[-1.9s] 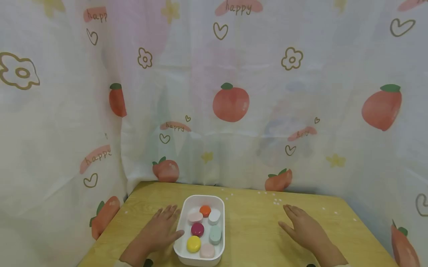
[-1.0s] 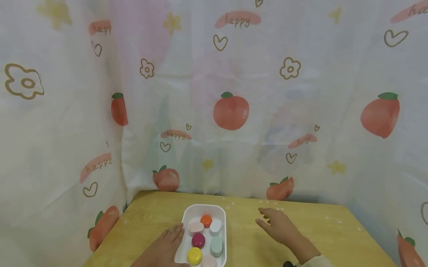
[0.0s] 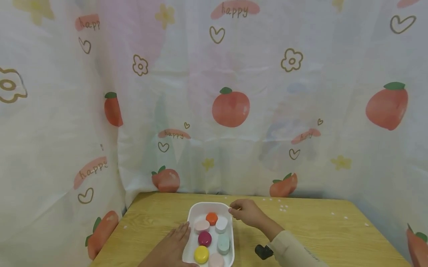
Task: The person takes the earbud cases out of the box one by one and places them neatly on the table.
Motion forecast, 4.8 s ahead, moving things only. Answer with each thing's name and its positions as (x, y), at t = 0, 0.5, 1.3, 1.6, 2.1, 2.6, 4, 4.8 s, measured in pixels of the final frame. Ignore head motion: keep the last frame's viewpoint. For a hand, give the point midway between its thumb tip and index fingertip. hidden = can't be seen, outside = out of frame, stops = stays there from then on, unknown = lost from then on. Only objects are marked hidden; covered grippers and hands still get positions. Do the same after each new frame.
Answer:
round orange earbud case: (211, 218) (211, 218) (211, 218) (210, 220) (209, 219) (206, 219) (205, 212) (208, 208)
right hand: (236, 208) (229, 211) (221, 213) (221, 215) (219, 217) (217, 218) (214, 207) (215, 205)

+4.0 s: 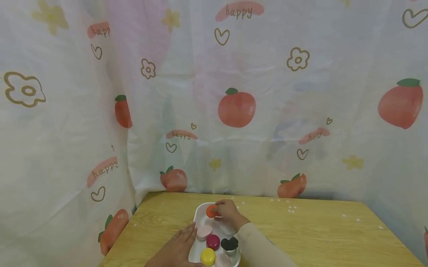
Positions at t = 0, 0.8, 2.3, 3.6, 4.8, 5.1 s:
round orange earbud case: (212, 211) (215, 208) (241, 207) (253, 221) (254, 225) (255, 226)
right hand: (220, 207) (221, 205) (247, 204) (261, 217) (263, 222) (265, 223)

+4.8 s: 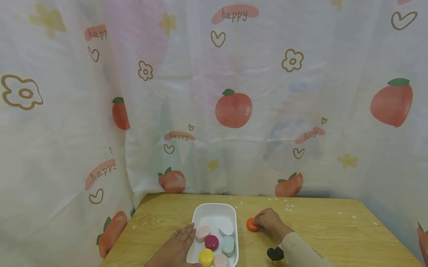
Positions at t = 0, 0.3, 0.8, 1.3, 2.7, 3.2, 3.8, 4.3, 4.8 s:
right hand: (262, 221) (263, 222) (260, 214) (249, 208) (222, 217) (218, 220) (214, 227) (213, 230) (209, 229)

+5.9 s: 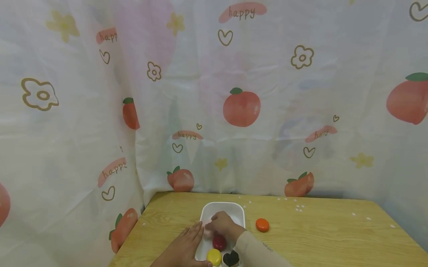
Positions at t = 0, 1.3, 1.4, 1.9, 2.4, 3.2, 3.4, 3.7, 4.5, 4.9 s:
oval pale pink earbud case: (209, 231) (214, 224) (214, 223) (218, 223) (225, 221) (238, 217) (243, 215) (248, 213) (261, 213) (265, 214)
right hand: (217, 223) (221, 219) (221, 219) (224, 219) (232, 217) (245, 213) (249, 212) (255, 210) (268, 210) (272, 211)

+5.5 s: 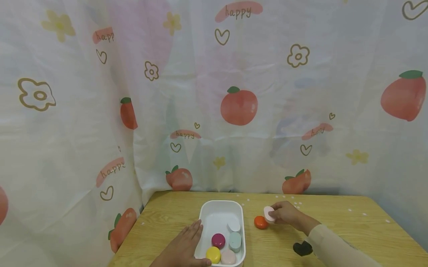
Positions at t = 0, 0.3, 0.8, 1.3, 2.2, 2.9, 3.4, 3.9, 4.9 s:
oval pale pink earbud case: (270, 214) (271, 217) (274, 219) stops
right hand: (276, 212) (278, 214) (280, 216) (280, 218) (282, 221) (283, 213) (276, 207) (264, 206) (238, 208)

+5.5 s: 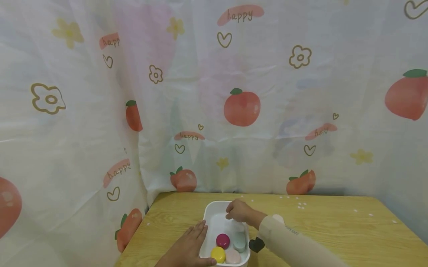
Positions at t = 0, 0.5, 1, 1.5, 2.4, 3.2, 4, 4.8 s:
white earbud case: (238, 227) (238, 227) (238, 227) (229, 228) (224, 228) (224, 224) (230, 221) (238, 222)
right hand: (234, 214) (232, 217) (235, 217) (236, 224) (231, 224) (230, 221) (235, 217) (243, 218)

